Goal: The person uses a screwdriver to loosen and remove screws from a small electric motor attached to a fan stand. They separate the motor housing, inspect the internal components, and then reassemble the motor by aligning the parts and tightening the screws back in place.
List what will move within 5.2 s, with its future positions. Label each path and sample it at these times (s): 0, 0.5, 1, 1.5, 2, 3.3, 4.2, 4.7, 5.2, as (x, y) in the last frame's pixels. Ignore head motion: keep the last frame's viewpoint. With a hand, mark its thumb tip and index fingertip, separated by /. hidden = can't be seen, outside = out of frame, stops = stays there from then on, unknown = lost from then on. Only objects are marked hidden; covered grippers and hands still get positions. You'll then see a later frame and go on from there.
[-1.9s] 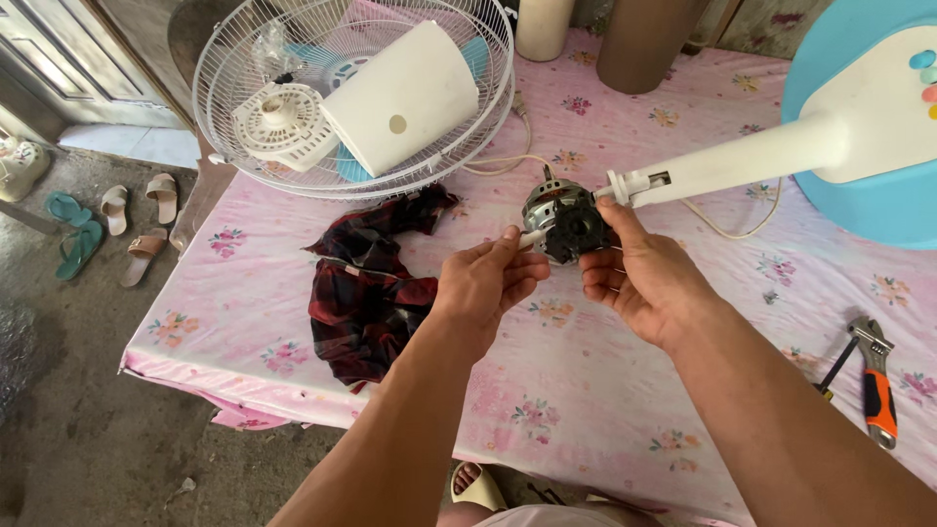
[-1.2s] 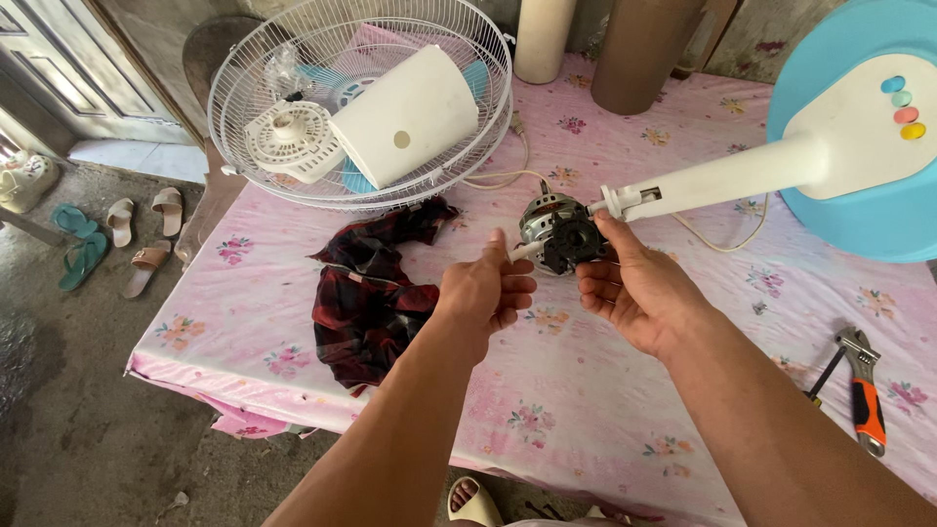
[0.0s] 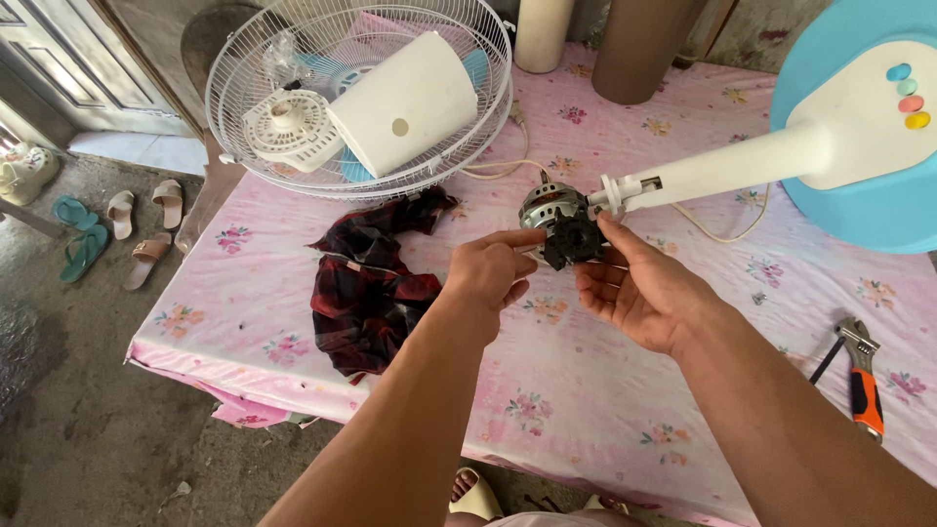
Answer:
black plastic gearbox with white knob: (575, 240) (577, 245) (578, 254) (582, 267) (584, 273) (521, 169) (511, 167) stops
black and yellow screwdriver: (820, 372) (820, 372) (820, 372) (820, 372) (820, 372) (820, 372) (820, 372) outside (784, 440)
left hand: (527, 259)/(542, 237) (529, 255)/(529, 239) (530, 256)/(531, 248) (536, 282)/(535, 270) (525, 274)/(540, 268) (515, 178)/(505, 220) (528, 218)/(524, 250) (537, 304)/(517, 305) (454, 356)/(431, 342)
right hand: (605, 217)/(592, 249) (605, 224)/(596, 252) (607, 239)/(597, 258) (609, 253)/(604, 266) (615, 258)/(611, 267) (664, 249)/(647, 251) (809, 351)/(829, 342) (739, 352)/(757, 309) (634, 333)/(625, 327)

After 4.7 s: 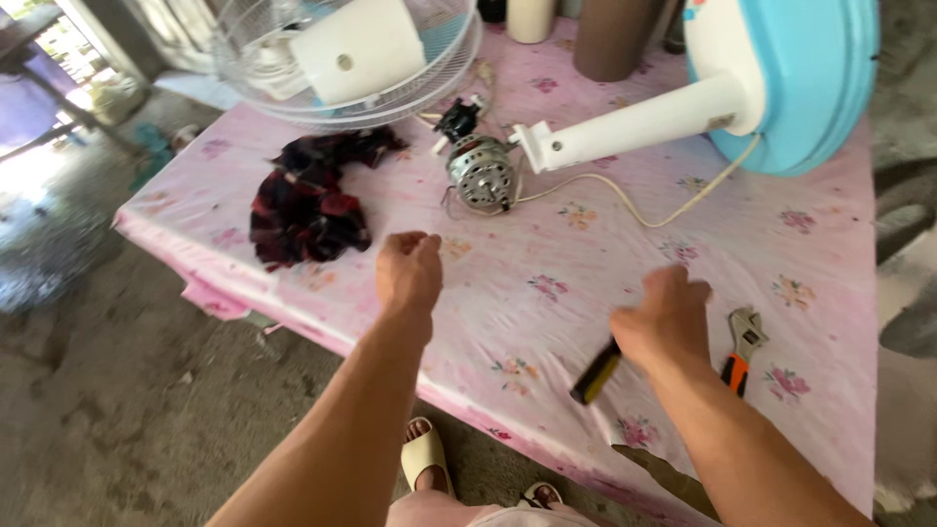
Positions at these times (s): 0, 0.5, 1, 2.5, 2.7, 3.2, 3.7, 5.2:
silver fan motor: (480, 173) (480, 173) (480, 173) (480, 173) (480, 173) (496, 180) stops
black and yellow screwdriver: (605, 363) (505, 317) (462, 285) (441, 181) (485, 170) (519, 146) (527, 146) (540, 158)
red and black plaid cloth: (310, 201) (310, 201) (345, 191) (316, 186) stops
left hand: (436, 233)/(427, 236) (361, 268)/(347, 254) (386, 195)/(386, 203) (408, 164)/(397, 149) (466, 127)/(472, 126) (492, 108)/(508, 143) (499, 118)/(500, 146) (498, 127)/(495, 132)
right hand: (623, 318)/(653, 283) (491, 260)/(488, 255) (447, 229)/(451, 240) (476, 202)/(475, 189) (511, 192)/(523, 176) (532, 185)/(519, 194) (531, 188)/(519, 194) (530, 183)/(528, 202)

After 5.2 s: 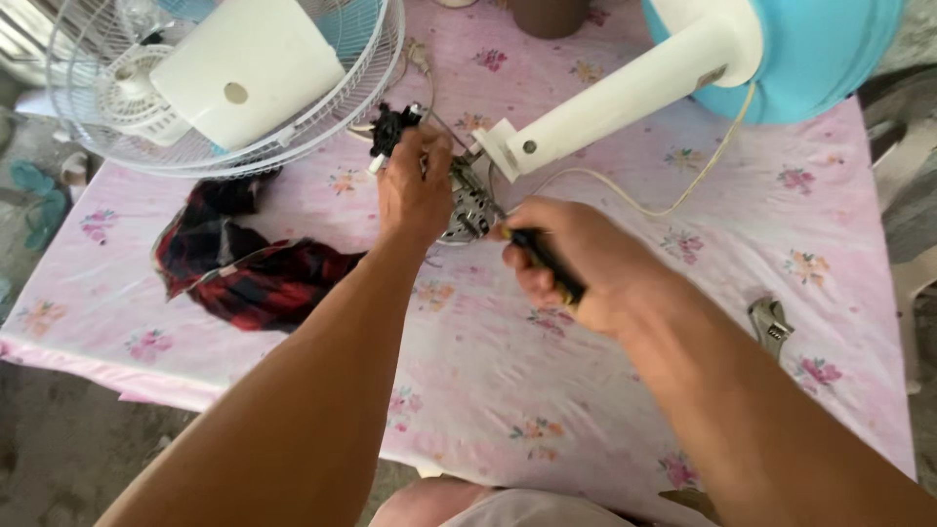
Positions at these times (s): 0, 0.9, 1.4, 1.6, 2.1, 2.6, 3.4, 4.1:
silver fan motor: (461, 202) (465, 202) (453, 204) (452, 201) (452, 205) (453, 206) (440, 193) (440, 193)
black and yellow screwdriver: (524, 242) (500, 211) (520, 239) (506, 236) (487, 207) (520, 262) (550, 323) (553, 340)
left hand: (442, 142)/(440, 145) (442, 142)/(441, 147) (447, 145)/(445, 157) (444, 141)/(440, 156) (446, 145)/(445, 163) (439, 142)/(443, 154) (363, 287)/(358, 278) (348, 362)/(327, 329)
right hand: (504, 222)/(507, 245) (496, 205)/(533, 262) (512, 206)/(493, 242) (501, 206)/(476, 242) (487, 214)/(481, 249) (512, 224)/(494, 263) (525, 317)/(572, 309) (514, 378)/(544, 351)

